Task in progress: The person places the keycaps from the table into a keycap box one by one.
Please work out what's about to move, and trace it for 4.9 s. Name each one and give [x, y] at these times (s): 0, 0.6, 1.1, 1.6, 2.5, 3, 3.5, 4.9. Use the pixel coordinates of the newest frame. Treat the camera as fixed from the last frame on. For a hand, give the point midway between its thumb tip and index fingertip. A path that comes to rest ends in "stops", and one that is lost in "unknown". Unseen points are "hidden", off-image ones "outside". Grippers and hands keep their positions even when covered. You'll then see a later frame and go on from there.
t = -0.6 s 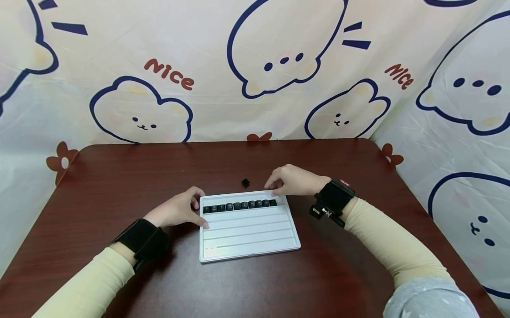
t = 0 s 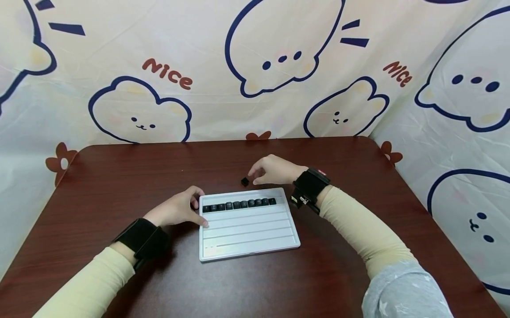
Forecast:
black keycap: [245, 182] hidden hidden hidden [253, 177] [259, 180] [264, 182] [278, 186]
right hand: [260, 180] [249, 181] [248, 183] [250, 183] [260, 180] [265, 183] [271, 185] [284, 187]

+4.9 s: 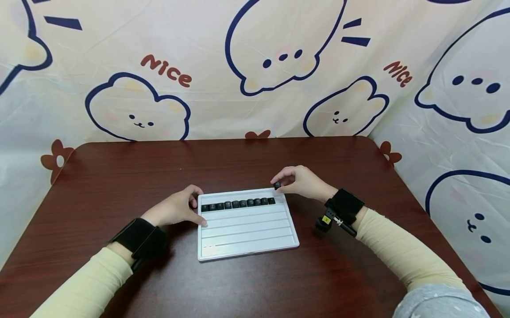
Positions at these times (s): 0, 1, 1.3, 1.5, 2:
black keycap: [277, 185] [279, 199] stops
right hand: [284, 187] [285, 201] stops

